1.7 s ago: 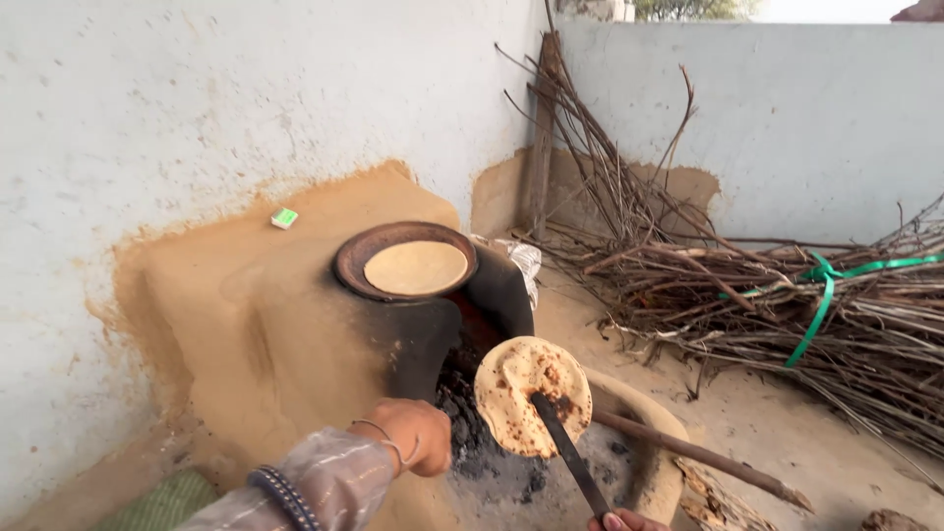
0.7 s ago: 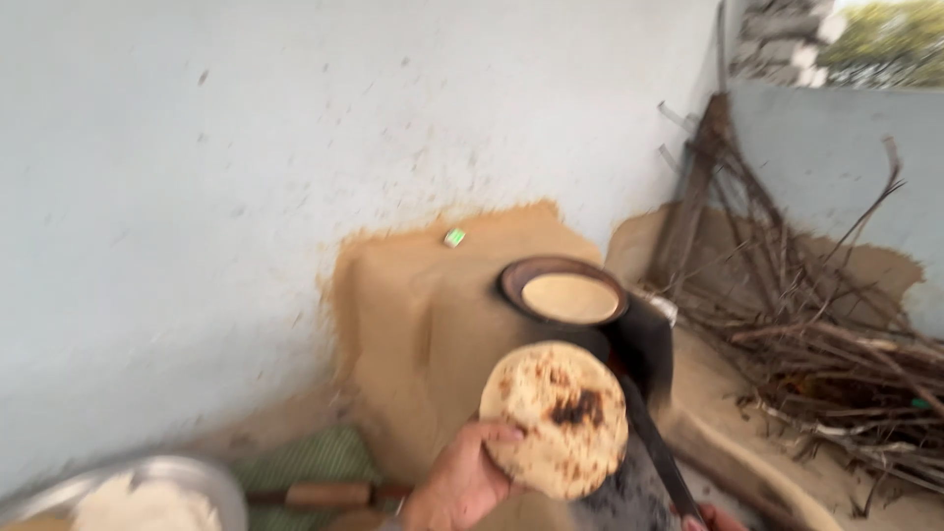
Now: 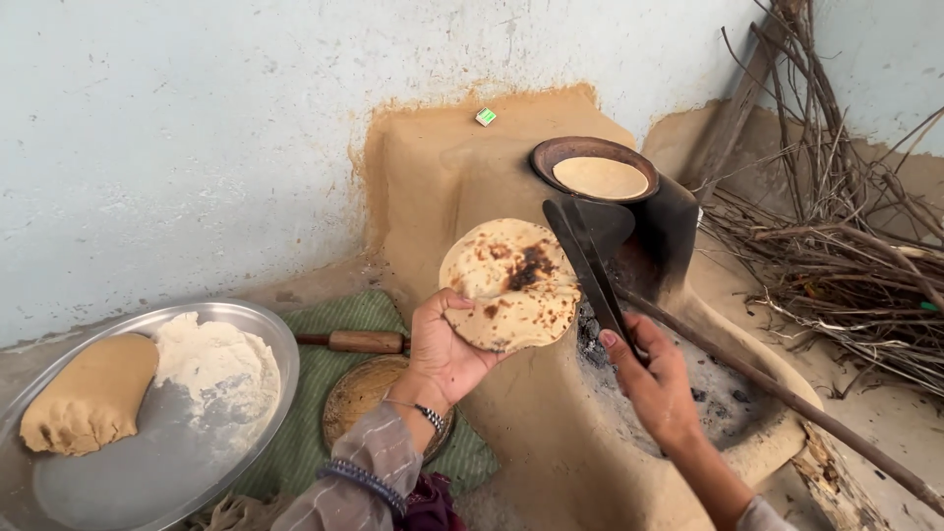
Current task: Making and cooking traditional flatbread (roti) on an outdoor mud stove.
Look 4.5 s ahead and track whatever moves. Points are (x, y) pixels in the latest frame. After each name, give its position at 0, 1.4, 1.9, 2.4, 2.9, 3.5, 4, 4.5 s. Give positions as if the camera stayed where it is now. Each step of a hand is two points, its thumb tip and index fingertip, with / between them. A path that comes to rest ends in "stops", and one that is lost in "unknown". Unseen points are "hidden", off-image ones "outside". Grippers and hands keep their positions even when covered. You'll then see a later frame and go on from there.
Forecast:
roti with a dark charred patch: (509, 285) (482, 368) (253, 485) outside (283, 530) (317, 486) (240, 527) (322, 465)
grey-brown cloth rag: (233, 515) (233, 515) (233, 515) (233, 515) (233, 515) outside (139, 487) (336, 279)
left hand: (466, 297)/(497, 268) (416, 335)/(456, 327) (187, 517)/(223, 507) outside outside outside (168, 429)/(199, 411) (272, 507)/(294, 514)
right hand: (604, 339)/(601, 325) (591, 339)/(536, 331) (301, 378)/(290, 421) (257, 476)/(273, 495) (302, 487)/(318, 474) (344, 456)/(355, 455) (215, 461)/(212, 426) (313, 404)/(308, 371)

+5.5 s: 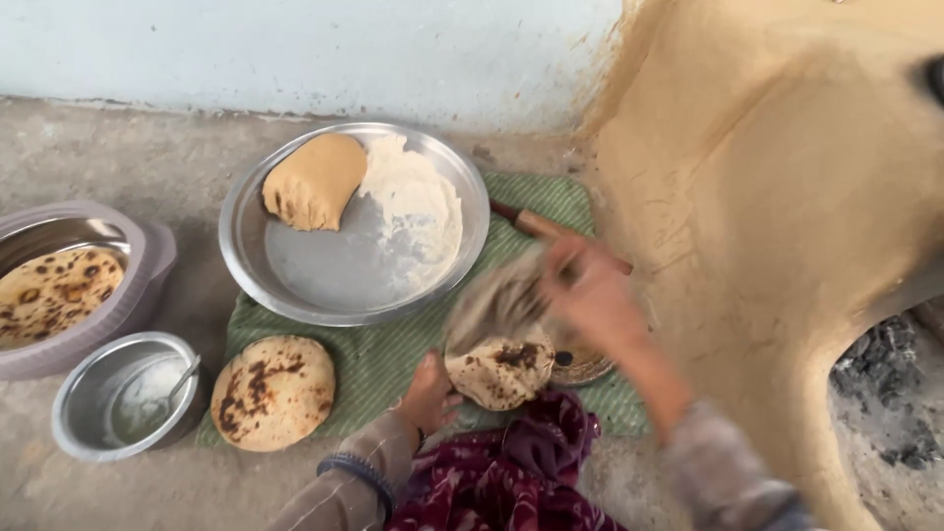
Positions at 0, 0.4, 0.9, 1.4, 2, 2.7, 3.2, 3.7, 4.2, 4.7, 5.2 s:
roti with a dark charred patch: (500, 369) (481, 338) (483, 351) (484, 344) (488, 348) (494, 371) (504, 338) (500, 368) (478, 363) (528, 326) hidden
grey-brown cloth rag: (501, 299) (500, 379) (666, 153) (519, 308) (506, 287) (490, 318) (601, 288) (498, 332) (527, 289) (611, 317) hidden
left hand: (441, 353)/(452, 364) (439, 343)/(427, 333) (453, 380)/(449, 382) (455, 377)/(437, 359) (451, 383)/(438, 352) (447, 362)/(437, 358) (464, 370)/(479, 346) (424, 400)/(415, 359) (438, 378)/(412, 350) (618, 255)/(624, 216) outside
right hand: (550, 278)/(557, 259) (518, 383)/(513, 375) (637, 254)/(653, 232) (558, 308)/(554, 270) (517, 302)/(518, 277) (540, 340)/(508, 324) (599, 253)/(629, 264) (460, 402)/(451, 375) (553, 320)/(534, 290) (729, 144)/(721, 148) outside

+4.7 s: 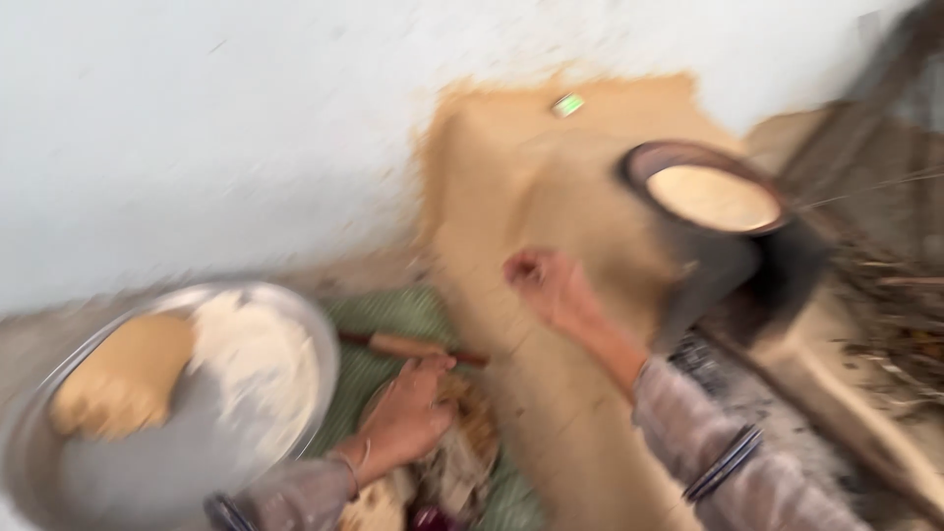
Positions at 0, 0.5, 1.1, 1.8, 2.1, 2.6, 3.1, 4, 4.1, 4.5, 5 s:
pale lightly cooked roti: (714, 198) (714, 198) (714, 198) (714, 198) (699, 195) (696, 202) (706, 186) (685, 174) stops
left hand: (446, 402)/(447, 359) (669, 187)/(664, 171) (658, 139)/(667, 130) (649, 133)/(657, 123) (651, 129)/(660, 120) (655, 127)/(665, 116) (656, 122)/(666, 109) (652, 95)/(662, 83) (655, 92)/(664, 80) (637, 49)/(636, 50) (368, 238)/(357, 223)
right hand: (512, 277)/(511, 277) (720, 159)/(726, 156) (719, 185)/(723, 185) (696, 194)/(702, 178) (698, 189)/(716, 180) (692, 184)/(713, 175) (721, 158)/(722, 143) (688, 191)/(673, 175) (696, 176)/(684, 156) (683, 175)/(674, 159) (407, 153)/(404, 140)

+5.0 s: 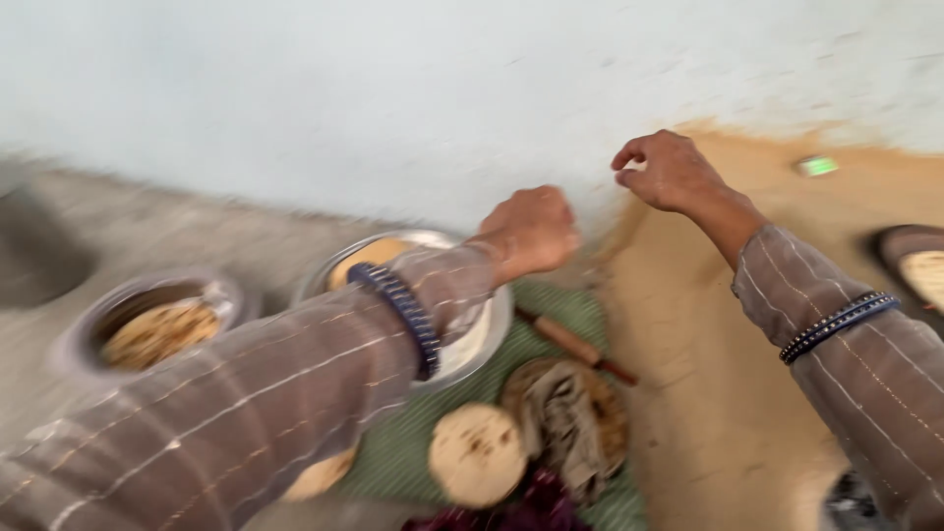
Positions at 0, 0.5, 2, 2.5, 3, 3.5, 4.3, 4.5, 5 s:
roti with dark brown speckles: (322, 473) (322, 473) (322, 473) (322, 473) (322, 473) (322, 473) (322, 473) (307, 488) (316, 486)
small steel ghee bowl: hidden (146, 474) (154, 477) (158, 475) (170, 475) (179, 473) (166, 480) stops
steel spoon: hidden hidden (169, 455) (206, 478) (205, 482) (211, 473) (326, 465) (330, 477) (330, 479)
left hand: (571, 239)/(564, 225) (362, 384)/(365, 376) (124, 481)/(108, 482) (122, 481)/(104, 479) (125, 480)/(109, 477) (125, 472)/(113, 469) (231, 471)/(224, 462) (265, 523)/(248, 529) (268, 500)/(230, 511)
right hand: (622, 180)/(621, 168) (399, 345)/(403, 330) (183, 448)/(195, 450) (218, 463)/(224, 468) (222, 465)/(225, 470) (250, 451)/(247, 469) (363, 446)/(363, 460) (366, 462)/(366, 478) (362, 464)/(362, 479)

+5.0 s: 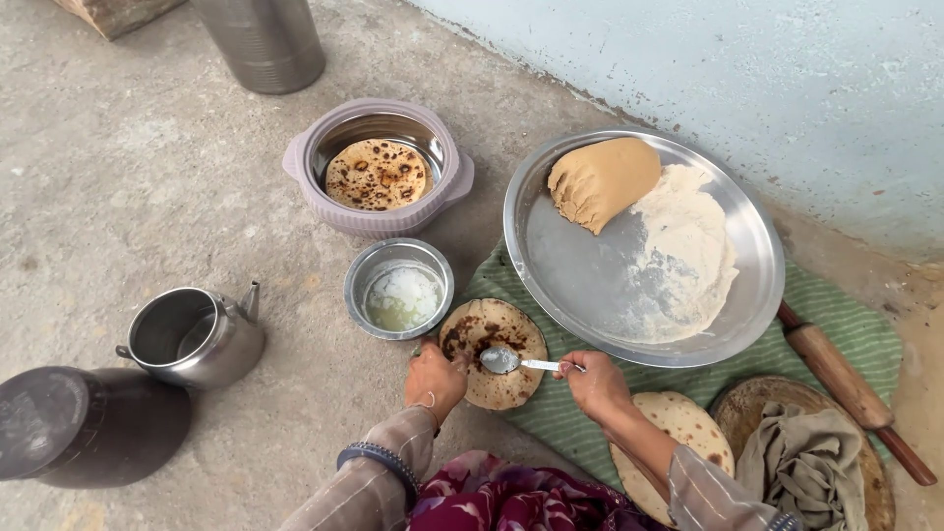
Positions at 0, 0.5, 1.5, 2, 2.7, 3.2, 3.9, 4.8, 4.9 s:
roti with dark brown speckles: (494, 354) (494, 360) (477, 281) (449, 246) (436, 263) (436, 268) (433, 268) (420, 234) (419, 246)
steel spoon: (525, 363) (539, 370) (536, 272) (486, 273) (520, 274) (520, 279) (500, 314) (505, 279) (512, 269)
left hand: (465, 355)/(427, 348) (471, 354)/(460, 359) (426, 258)/(513, 264) (399, 219)/(479, 211) (380, 241)/(468, 232) (382, 242)/(465, 239) (381, 242)/(462, 235) (364, 203)/(454, 194) (360, 207)/(454, 197)
right hand: (563, 365)/(557, 378) (578, 375)/(570, 389) (601, 282)/(590, 301) (546, 279)/(543, 305) (576, 283)/(574, 304) (574, 287)/(571, 310) (557, 319)/(559, 344) (557, 287)/(558, 313) (568, 275)/(568, 304)

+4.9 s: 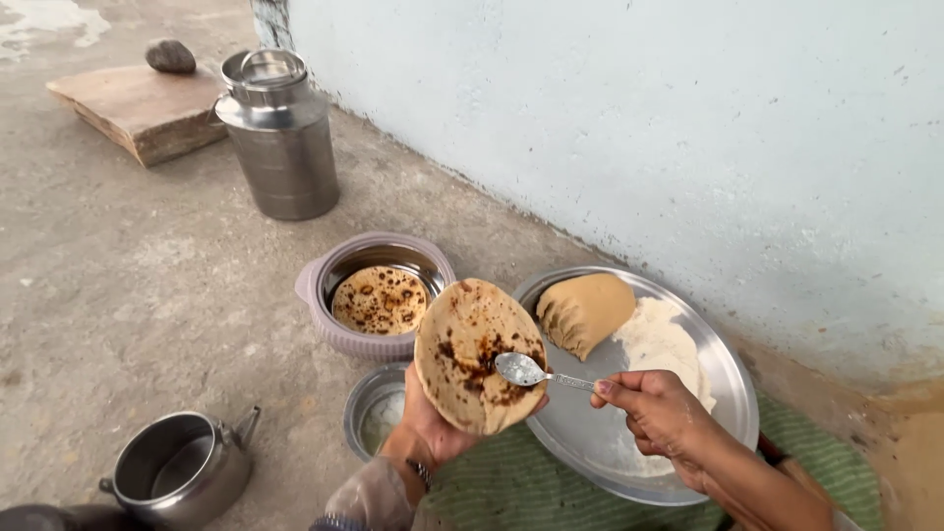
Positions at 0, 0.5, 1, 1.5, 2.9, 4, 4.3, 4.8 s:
roti with dark brown speckles: (481, 355) (480, 353) (481, 356) (483, 366) (480, 358) (491, 356) (495, 358) (473, 315)
steel spoon: (549, 376) (542, 378) (544, 385) (517, 400) (543, 408) (517, 423) (529, 379) (527, 359)
left hand: (427, 321)/(504, 314) (437, 328)/(506, 322) (439, 343)/(507, 338) (438, 344)/(509, 338) (433, 338)/(505, 337) (444, 337)/(519, 337) (441, 328)/(523, 329) (422, 295)/(502, 290)
right hand: (600, 383)/(600, 410) (589, 386)/(586, 410) (598, 399)/(596, 423) (574, 410)/(572, 434) (591, 419)/(589, 434) (581, 429)/(583, 457) (586, 388)/(590, 416) (583, 362)/(585, 387)

